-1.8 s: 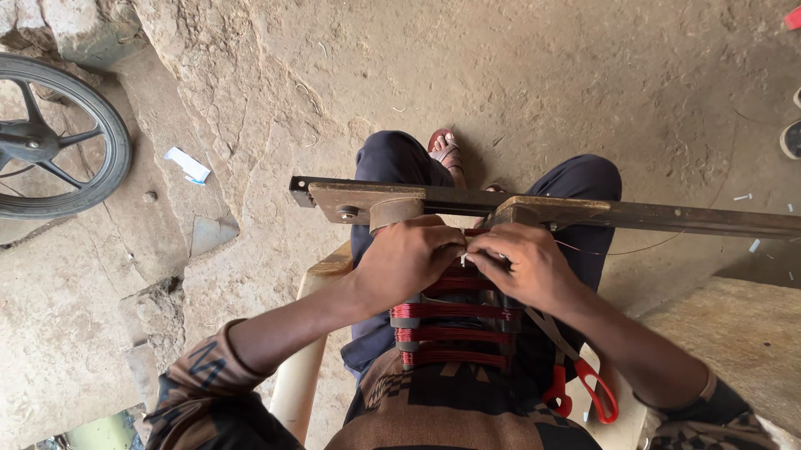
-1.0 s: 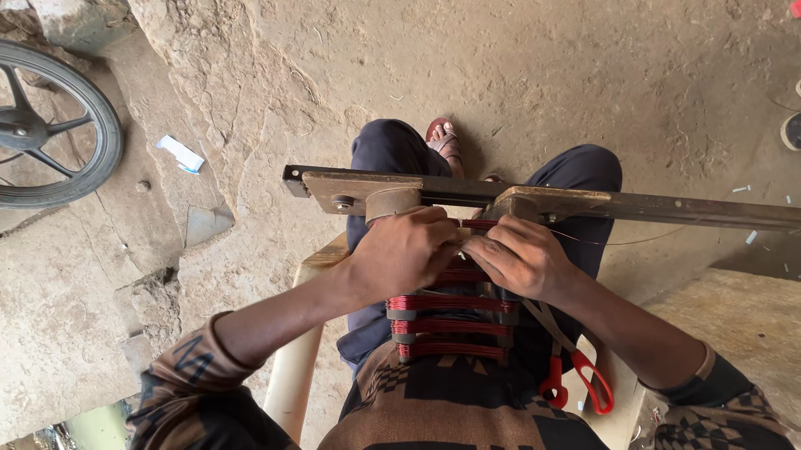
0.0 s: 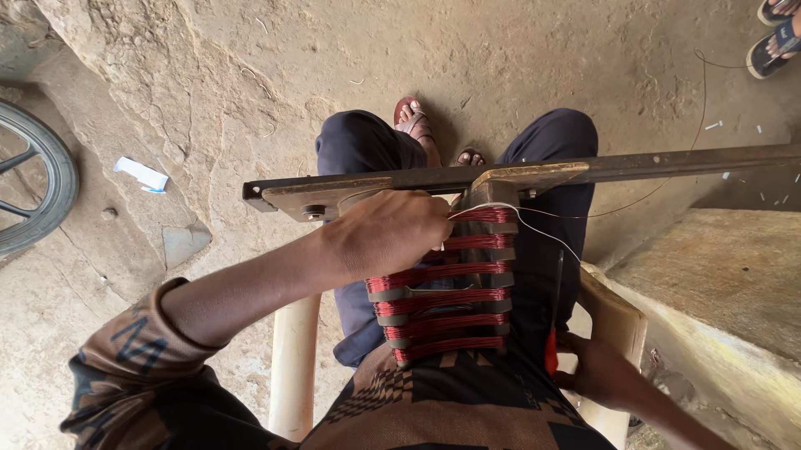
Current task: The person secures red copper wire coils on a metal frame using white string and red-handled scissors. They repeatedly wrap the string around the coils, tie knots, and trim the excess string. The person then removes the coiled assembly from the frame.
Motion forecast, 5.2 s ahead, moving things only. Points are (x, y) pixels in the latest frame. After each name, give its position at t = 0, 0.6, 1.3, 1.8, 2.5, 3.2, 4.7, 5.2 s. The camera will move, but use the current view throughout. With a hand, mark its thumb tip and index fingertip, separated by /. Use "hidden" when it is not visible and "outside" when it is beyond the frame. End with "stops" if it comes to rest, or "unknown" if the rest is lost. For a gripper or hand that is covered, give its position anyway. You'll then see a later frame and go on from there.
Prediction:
red-handled scissors: (552, 335) (553, 329) (549, 282) (495, 250) (595, 362) (533, 367) stops
white string: (516, 215) (516, 231) (487, 234) (467, 225) (512, 229) (518, 238) (440, 253) (455, 257)
left hand: (420, 222)/(422, 234) (418, 226)/(406, 230) (445, 217)/(451, 211) (443, 215)/(454, 211) (466, 194)/(474, 187) (507, 232)/(513, 221) (428, 261)/(432, 247) (430, 287)/(437, 278)
right hand: (554, 381)/(549, 349) (560, 363)/(556, 355) (564, 334)/(571, 287) (517, 305)/(544, 249) (621, 394)/(606, 369) (500, 245)/(510, 207) (466, 285)/(444, 264) (459, 259)/(440, 256)

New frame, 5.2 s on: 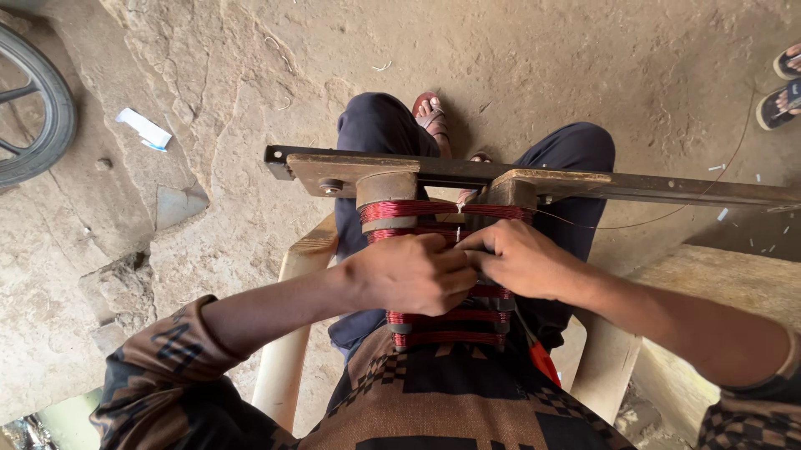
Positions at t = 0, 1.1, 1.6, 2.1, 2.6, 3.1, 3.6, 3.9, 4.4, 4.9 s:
white string: (473, 254) (472, 261) (469, 252) (463, 258) (467, 275) (471, 268) (463, 281) (494, 267) (472, 261) (456, 253)
left hand: (446, 280)/(455, 272) (459, 274)/(463, 249) (444, 262)/(465, 228) (450, 254)/(448, 227) (449, 259)/(441, 254) (436, 245)/(459, 262) (460, 264)/(479, 251) (469, 262)/(474, 250) (457, 265)/(447, 237) (445, 253)/(450, 238)
right hand: (476, 257)/(457, 252) (471, 284)/(464, 271) (472, 258)/(481, 246) (464, 267)/(462, 255) (468, 295)/(475, 293) (473, 295)/(482, 305) (448, 328)/(461, 325) (468, 272)/(476, 260) (472, 277)/(473, 261) (461, 257)/(466, 240)

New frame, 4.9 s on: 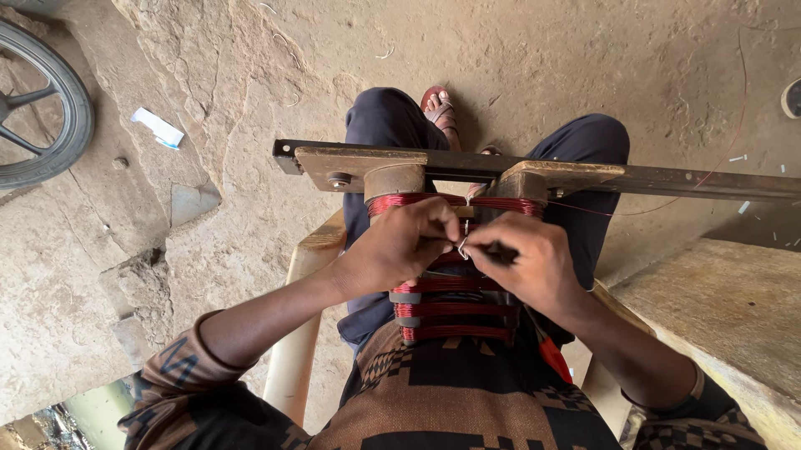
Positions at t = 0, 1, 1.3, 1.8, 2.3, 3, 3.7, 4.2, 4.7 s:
red-handled scissors: (547, 346) (547, 346) (547, 343) (687, 386) (590, 289) (521, 270) (561, 302) (561, 372) (555, 353)
white string: (463, 247) (533, 256) (538, 252) (544, 250) (527, 240) (511, 232) (527, 244) (576, 239) (566, 243)
left hand: (452, 247)/(456, 231) (403, 237)/(458, 217) (467, 230)/(491, 238) (455, 232)/(445, 248) (451, 223)/(467, 223) (469, 232)/(478, 225) (477, 203)/(496, 205) (507, 200)/(518, 194) (524, 197)/(527, 195)
right hand: (469, 252)/(473, 234) (571, 296)/(586, 267) (551, 384)/(539, 363) (678, 426)/(688, 413) (594, 340)/(605, 296) (535, 333)/(563, 276) (588, 355)/(575, 300) (558, 389)/(548, 371) (549, 377)/(540, 363)

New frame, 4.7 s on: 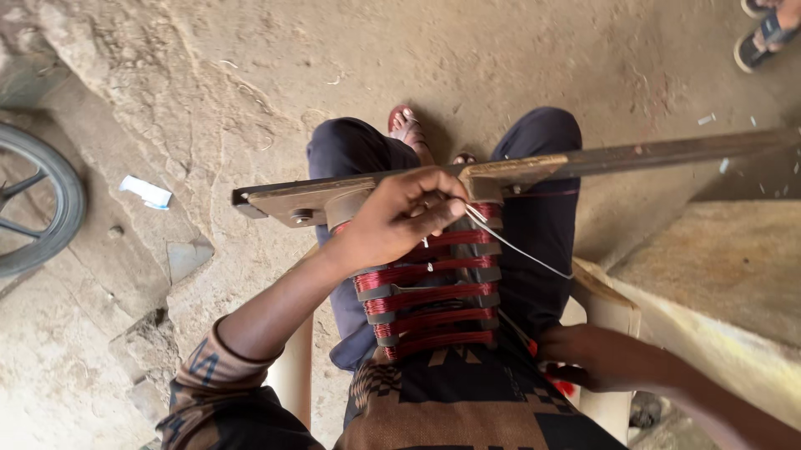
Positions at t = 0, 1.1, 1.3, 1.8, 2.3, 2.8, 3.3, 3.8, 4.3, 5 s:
red-handled scissors: (538, 352) (508, 347) stops
white string: (511, 246) (421, 291) (429, 292) (439, 285) (445, 289) (448, 289) (447, 289) (452, 291) (430, 296) (439, 294)
left hand: (462, 209)/(466, 207) (394, 308)/(403, 293) (394, 319)/(388, 294) (415, 311)/(419, 304) (418, 292)/(420, 276) (414, 314)/(426, 306) (413, 306)/(429, 307) (395, 317)/(399, 303) (393, 306)/(409, 305) (410, 306)/(429, 305)
right hand: (543, 377)/(532, 364) (432, 294)/(442, 297) (464, 283)/(482, 294) (453, 292)/(435, 294) (458, 319)/(432, 298) (459, 295)/(442, 298) (466, 286)/(446, 276) (471, 303)/(472, 294) (438, 298)/(435, 293) (443, 298)/(427, 290)

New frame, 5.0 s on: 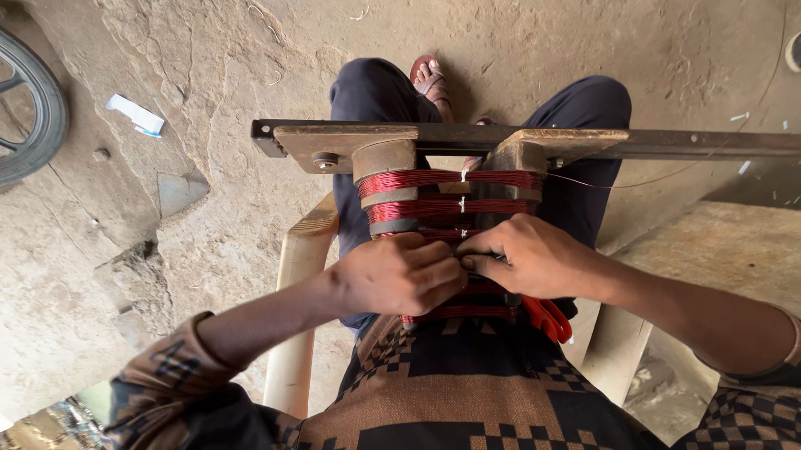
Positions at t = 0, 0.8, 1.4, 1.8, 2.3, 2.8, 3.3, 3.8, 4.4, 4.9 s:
white string: (466, 260) (459, 258) (454, 256) (467, 264) (450, 254) (455, 256) (460, 258) (581, 259) (560, 265) (467, 252)
left hand: (433, 269)/(455, 270) (438, 270)/(460, 271) (446, 238)/(446, 225) (424, 220)/(418, 195) (436, 260)/(437, 243) (445, 271)/(451, 261) (443, 271)/(450, 270) (452, 269)/(444, 243) (444, 241)/(465, 230) (452, 267)/(452, 247)
right hand: (470, 264)/(451, 254) (484, 269)/(458, 256) (475, 281)/(457, 247) (500, 292)/(480, 251) (466, 273)/(452, 270) (475, 258)/(458, 268) (469, 265)/(456, 273) (463, 288)/(457, 275) (466, 292)/(456, 276) (468, 259)/(475, 248)

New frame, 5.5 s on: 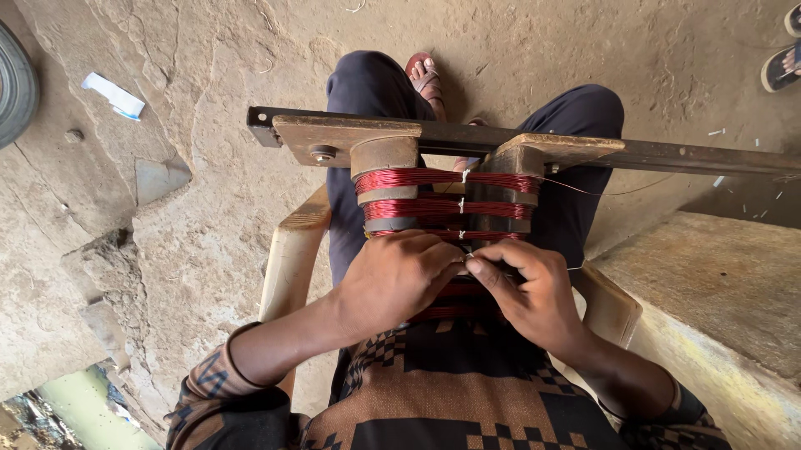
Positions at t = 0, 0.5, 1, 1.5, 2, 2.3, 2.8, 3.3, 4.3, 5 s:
red-handled scissors: (563, 332) (563, 332) (563, 332) (563, 332) (563, 332) (563, 332) (563, 332) (563, 332) (563, 332) (534, 312)
white string: (469, 256) (478, 298) (476, 271) (503, 270) (485, 242) (488, 266) (465, 266) (466, 258) (476, 263) (546, 235)
left hand: (460, 271)/(448, 261) (464, 273)/(479, 278) (473, 236)/(483, 250) (465, 253)/(482, 247) (457, 264)/(459, 263) (456, 268)/(446, 249) (460, 256)/(444, 245) (457, 263)/(442, 242) (420, 271)/(415, 277) (435, 247)/(444, 248)
right hand: (475, 263)/(475, 259) (483, 310)/(482, 314) (472, 309)/(488, 318) (478, 276)/(492, 257) (486, 246)/(494, 251) (468, 287)/(475, 278) (469, 273)/(472, 265) (469, 264)/(473, 253) (488, 268)/(504, 267) (549, 346)/(545, 335)

